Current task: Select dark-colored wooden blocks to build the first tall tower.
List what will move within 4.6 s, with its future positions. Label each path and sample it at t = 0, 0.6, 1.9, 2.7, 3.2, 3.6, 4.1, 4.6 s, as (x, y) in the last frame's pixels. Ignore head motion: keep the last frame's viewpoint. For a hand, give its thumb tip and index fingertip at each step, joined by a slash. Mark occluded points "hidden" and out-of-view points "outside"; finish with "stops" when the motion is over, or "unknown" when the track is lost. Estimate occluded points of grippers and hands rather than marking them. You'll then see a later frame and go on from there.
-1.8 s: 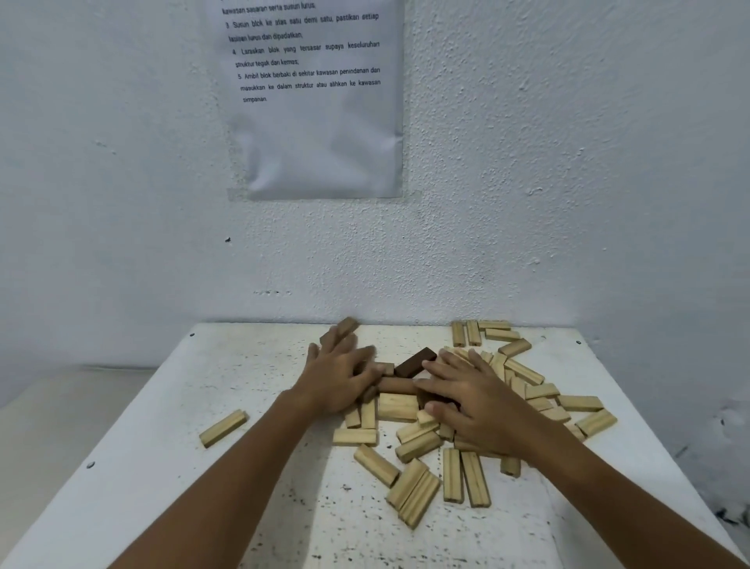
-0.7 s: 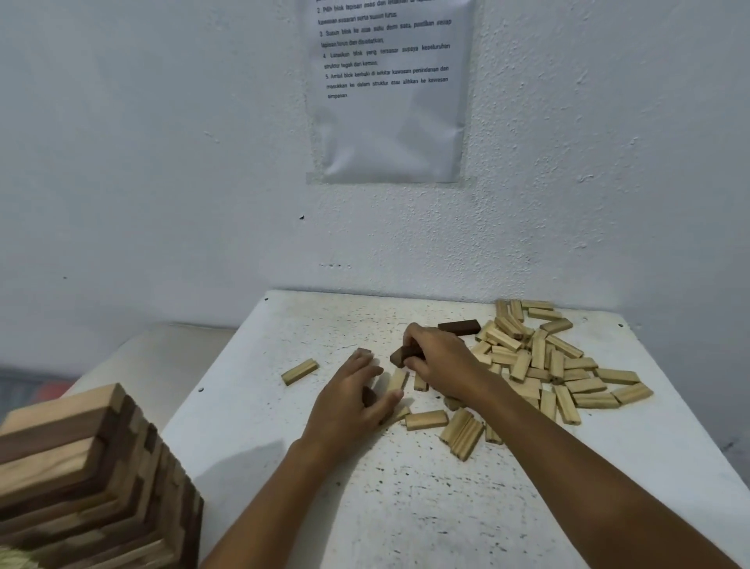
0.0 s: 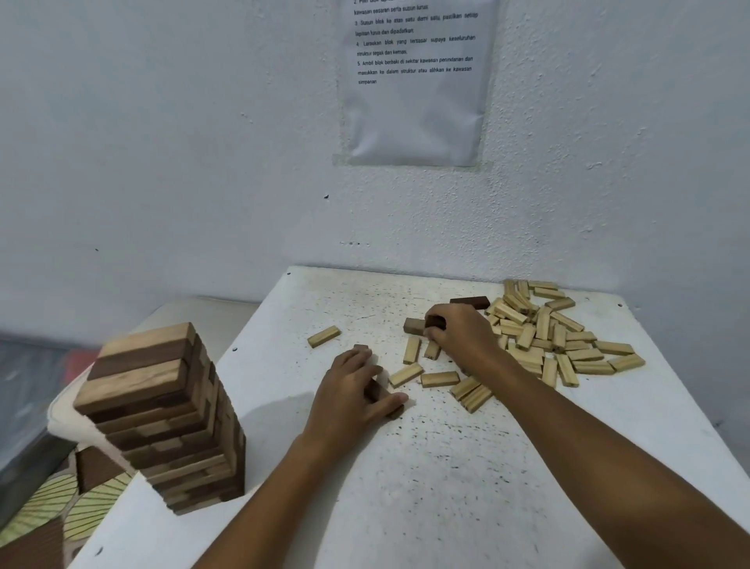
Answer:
dark reddish-brown wooden block: (435, 321) (439, 461) (442, 515) (434, 529) (434, 527) (434, 524) (433, 424) (244, 303)
medium brown wooden block: (389, 406) (396, 481) (411, 522) (409, 520) (409, 526) (409, 522) (405, 423) (216, 307)
grey-brown wooden block: (361, 351) (364, 417) (378, 528) (386, 523) (386, 530) (387, 527) (376, 431) (168, 315)
left hand: (410, 394)/(383, 377) (411, 477)/(383, 456) outside/(410, 492) outside/(413, 463) outside/(400, 471) outside/(399, 470) (400, 474)/(381, 379) (206, 362)/(178, 255)
right hand: (425, 327)/(426, 322) (413, 432)/(429, 421) (436, 556)/(421, 475) outside/(412, 481) outside/(412, 454) outside/(408, 457) (407, 485)/(401, 364) (224, 350)/(216, 239)

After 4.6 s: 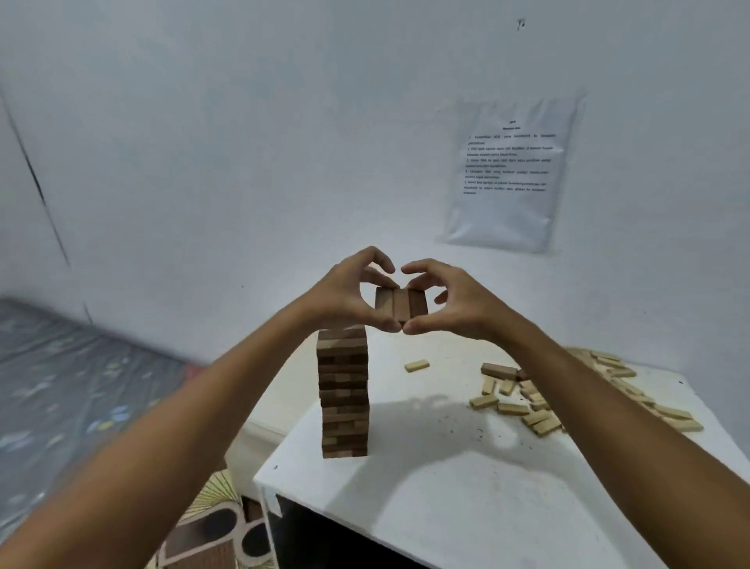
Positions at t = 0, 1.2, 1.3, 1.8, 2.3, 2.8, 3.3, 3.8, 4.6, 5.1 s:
dark reddish-brown wooden block: (418, 304) (355, 325) stops
medium brown wooden block: (401, 305) (340, 327) stops
grey-brown wooden block: (384, 303) (325, 326) stops
dark reddish-brown wooden block: (535, 359) (535, 359) (535, 359) (535, 359) (535, 359) (535, 359) (535, 359) (536, 355) (515, 354) (522, 419)
medium brown wooden block: (526, 369) (526, 369) (526, 369) (526, 369) (526, 369) (526, 369) (526, 369) (526, 369) (521, 400) (517, 425)
grey-brown wooden block: (499, 371) (499, 371) (499, 371) (499, 371) (499, 371) (499, 371) (499, 371) (503, 365) (477, 357) (486, 416)
left hand: (402, 328)/(392, 275) (339, 344)/(331, 303) (339, 344)/(331, 304) (338, 346)/(332, 308) (342, 305)/(339, 291) (464, 311)/(460, 282) (535, 414)/(531, 388) (523, 386)/(511, 362) (469, 357)/(483, 350) (487, 422)/(494, 416)
right hand: (403, 328)/(402, 271) (343, 343)/(336, 299) (343, 343)/(337, 299) (343, 345)/(337, 300) (353, 303)/(349, 292) (469, 309)/(467, 291) (557, 409)/(548, 388) (529, 374)/(533, 348) (507, 360)/(508, 345) (508, 421)/(512, 399)

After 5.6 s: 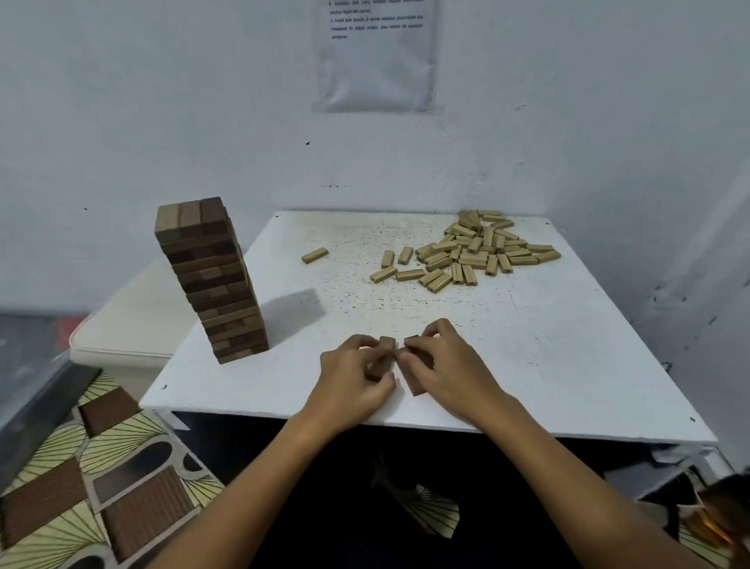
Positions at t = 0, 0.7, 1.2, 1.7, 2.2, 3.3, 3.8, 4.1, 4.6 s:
dark reddish-brown wooden block: (420, 353) (425, 369) (429, 370) (425, 376) (422, 372) (404, 382) stops
grey-brown wooden block: (382, 355) (383, 376) (391, 373) (390, 378) (387, 376) (397, 350) stops
left hand: (392, 373)/(396, 351) (413, 401)/(406, 353) (407, 396)/(402, 353) (407, 397)/(410, 348) (407, 395)/(411, 346) (405, 362)/(413, 314) (349, 312)/(372, 295) (350, 313)/(374, 299) (388, 360)/(390, 319)
right hand: (400, 350)/(404, 342) (417, 401)/(404, 349) (409, 392)/(405, 352) (421, 395)/(404, 353) (417, 395)/(404, 357) (428, 346)/(414, 332) (447, 310)/(433, 291) (445, 311)/(432, 293) (402, 356)/(402, 321)

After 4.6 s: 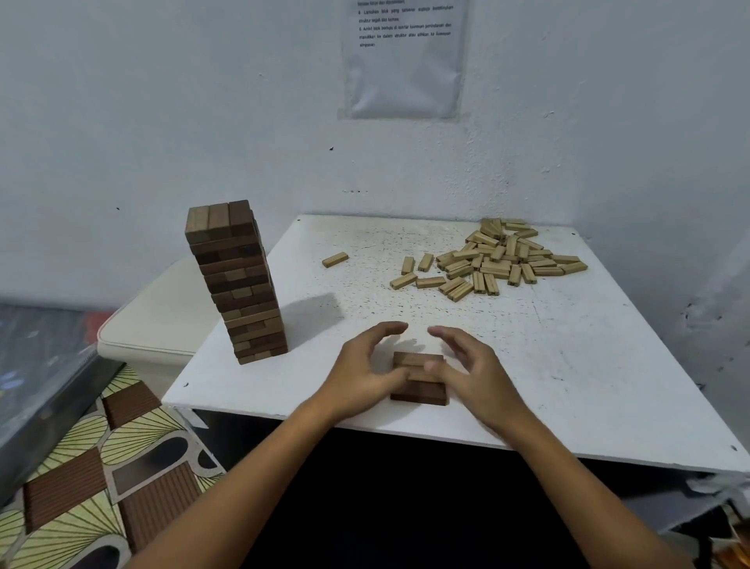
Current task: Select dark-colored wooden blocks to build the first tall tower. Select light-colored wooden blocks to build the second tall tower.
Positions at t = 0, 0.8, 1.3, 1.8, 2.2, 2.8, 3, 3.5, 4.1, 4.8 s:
dark reddish-brown wooden block: (420, 393) (419, 390) (390, 220) (223, 142) (208, 192) (218, 212) stops
medium brown wooden block: (420, 375) (419, 374) (386, 206) (221, 129) (207, 181) (215, 202) stops
grey-brown wooden block: (418, 359) (420, 360) (383, 194) (217, 116) (203, 171) (213, 192) (213, 194) (213, 193) (219, 195) (219, 195)
left hand: (408, 368)/(410, 327) (408, 399)/(405, 335) (375, 230)/(353, 178) (205, 152)/(182, 103) (191, 199)/(173, 164) (200, 221)/(182, 184) (200, 221)/(183, 185) (202, 221)/(191, 187) (235, 158)/(214, 118) (430, 255)/(409, 232)
right hand: (421, 364)/(423, 329) (429, 402)/(430, 327) (407, 241)/(421, 172) (246, 154)/(258, 91) (223, 199)/(234, 147) (232, 220)/(239, 168) (230, 222)/(241, 169) (232, 221)/(236, 164) (284, 156)/(286, 130) (503, 261)/(504, 237)

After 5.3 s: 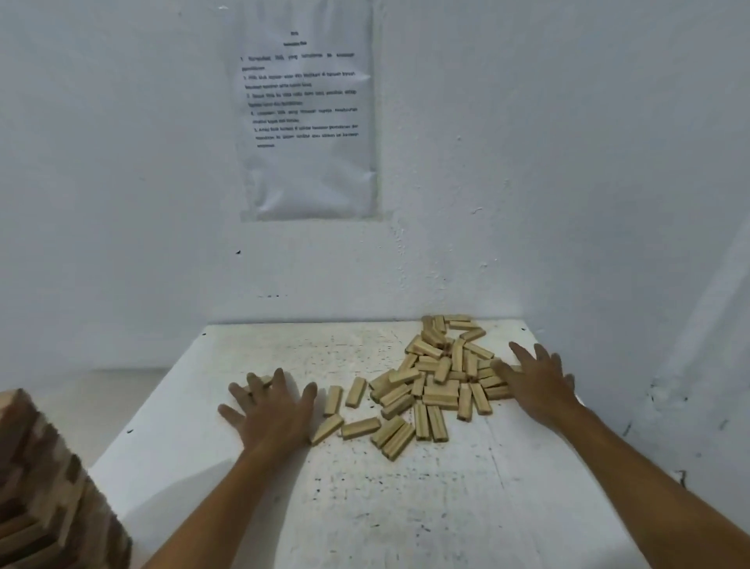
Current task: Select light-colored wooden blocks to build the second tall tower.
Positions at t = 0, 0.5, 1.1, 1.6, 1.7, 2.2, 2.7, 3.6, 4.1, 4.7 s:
pile of light wooden blocks: (436, 378) (429, 390) (424, 424) (398, 431) (395, 429) stops
three light wooden blocks: hidden hidden hidden hidden hidden (408, 551) outside outside outside outside
left hand: (312, 384)/(282, 373) (404, 392)/(391, 366) (414, 386)/(402, 356) (423, 481)/(412, 418) (417, 493)/(406, 426) outside outside outside outside outside
right hand: (492, 360)/(510, 345) (417, 334)/(426, 322) (476, 370)/(489, 353) (419, 418)/(411, 385) (420, 456)/(411, 407) outside/(414, 540) outside outside outside outside

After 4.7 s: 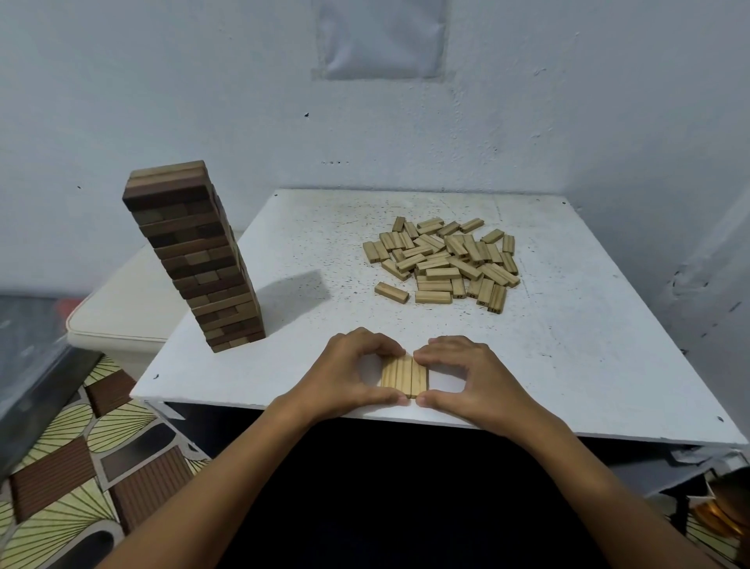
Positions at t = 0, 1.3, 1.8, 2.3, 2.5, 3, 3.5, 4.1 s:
three light wooden blocks: (432, 296) (432, 296) (432, 296) (402, 313) (407, 318) (410, 315) stops
left hand: (412, 399)/(408, 355) (408, 394)/(404, 337) (403, 337)/(399, 310) (389, 320)/(396, 313) (383, 333)/(392, 324) (395, 329)/(405, 305) (409, 334)/(410, 278) (411, 328)/(412, 290)
right hand: (413, 400)/(408, 351) (405, 390)/(412, 309) (417, 349)/(415, 312) (419, 329)/(404, 301) (424, 324)/(408, 317) (411, 325)/(408, 299) (415, 329)/(416, 263) (419, 322)/(414, 285)

